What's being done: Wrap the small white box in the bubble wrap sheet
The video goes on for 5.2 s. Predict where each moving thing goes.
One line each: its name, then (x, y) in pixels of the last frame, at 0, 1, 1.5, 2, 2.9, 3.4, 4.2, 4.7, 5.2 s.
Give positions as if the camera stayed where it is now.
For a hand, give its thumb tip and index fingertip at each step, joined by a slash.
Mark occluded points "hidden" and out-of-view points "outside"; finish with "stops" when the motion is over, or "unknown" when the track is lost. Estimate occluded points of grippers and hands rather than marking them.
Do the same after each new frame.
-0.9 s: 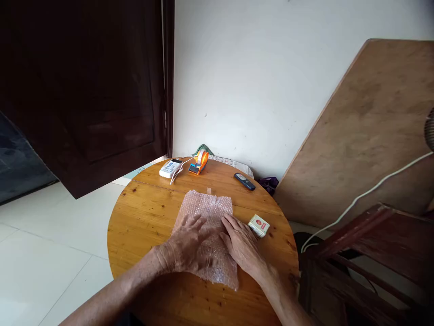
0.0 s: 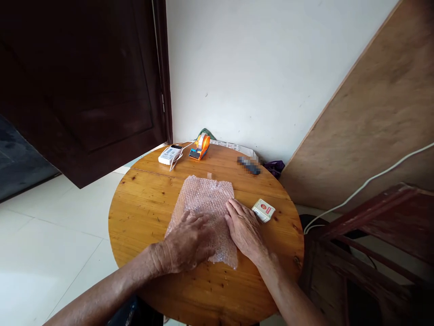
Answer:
small white box with red print: (264, 210) (251, 230) (231, 212) (223, 213) (204, 211) stops
pink bubble wrap sheet: (205, 217) (202, 223) (203, 220) (207, 219) (207, 220) (204, 220) (204, 207) (208, 203) (206, 202)
left hand: (215, 255)/(218, 234) (229, 256)/(226, 223) (227, 254)/(228, 216) (201, 242)/(200, 201) (200, 241)/(198, 198) (187, 223)/(189, 203) (189, 218)/(192, 221) (203, 204)/(197, 198) (205, 208)/(199, 209)
right hand: (228, 215)/(223, 203) (247, 234)/(236, 214) (229, 211)/(224, 196) (220, 219)/(218, 197) (207, 219)/(206, 209) (208, 222)/(204, 201) (225, 198)/(213, 193) (212, 208)/(212, 206) (214, 206)/(221, 210)

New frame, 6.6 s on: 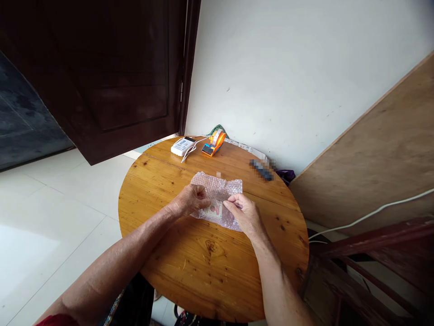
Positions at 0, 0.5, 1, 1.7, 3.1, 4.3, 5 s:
left hand: (208, 202)/(203, 203) (211, 201)/(203, 200) (188, 200)/(185, 196) (192, 203)/(192, 204) (214, 206)/(209, 212) (219, 207)/(217, 209) (213, 210)/(218, 193)
right hand: (225, 201)/(228, 205) (214, 207)/(211, 208) (206, 209)/(201, 198) (205, 207)/(202, 196) (239, 211)/(241, 200) (223, 203)/(222, 189) (230, 200)/(227, 187)

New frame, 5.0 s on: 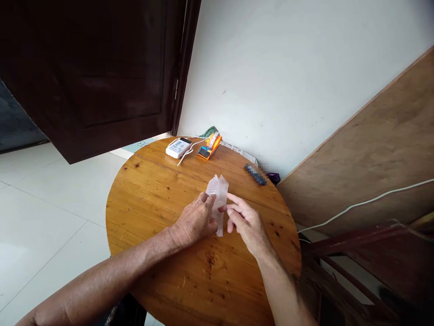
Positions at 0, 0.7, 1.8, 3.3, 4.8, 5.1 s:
pink bubble wrap sheet: (217, 203) (217, 206) (217, 207) (216, 215) (212, 207) (209, 207)
left hand: (211, 218)/(216, 199) (211, 222)/(225, 204) (213, 222)/(221, 211) (208, 214)/(206, 190) (212, 211)/(208, 189) (211, 210)/(205, 185)
right hand: (230, 208)/(225, 194) (223, 202)/(217, 190) (222, 182)/(214, 176) (217, 213)/(216, 214) (213, 203)/(212, 192) (211, 206)/(213, 190)

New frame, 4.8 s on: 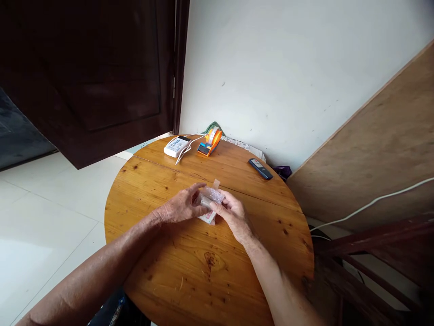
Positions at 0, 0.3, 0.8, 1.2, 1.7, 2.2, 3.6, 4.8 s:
left hand: (210, 208)/(207, 186) (209, 208)/(204, 182) (213, 214)/(211, 181) (211, 211)/(210, 183) (207, 205)/(207, 182) (208, 201)/(207, 184) (206, 201)/(207, 186) (197, 193)/(199, 195)
right hand: (211, 200)/(210, 189) (209, 204)/(212, 187) (221, 194)/(220, 186) (217, 191)/(219, 184) (216, 190)/(218, 180) (215, 198)/(212, 191) (214, 211)/(209, 211) (220, 203)/(211, 203)

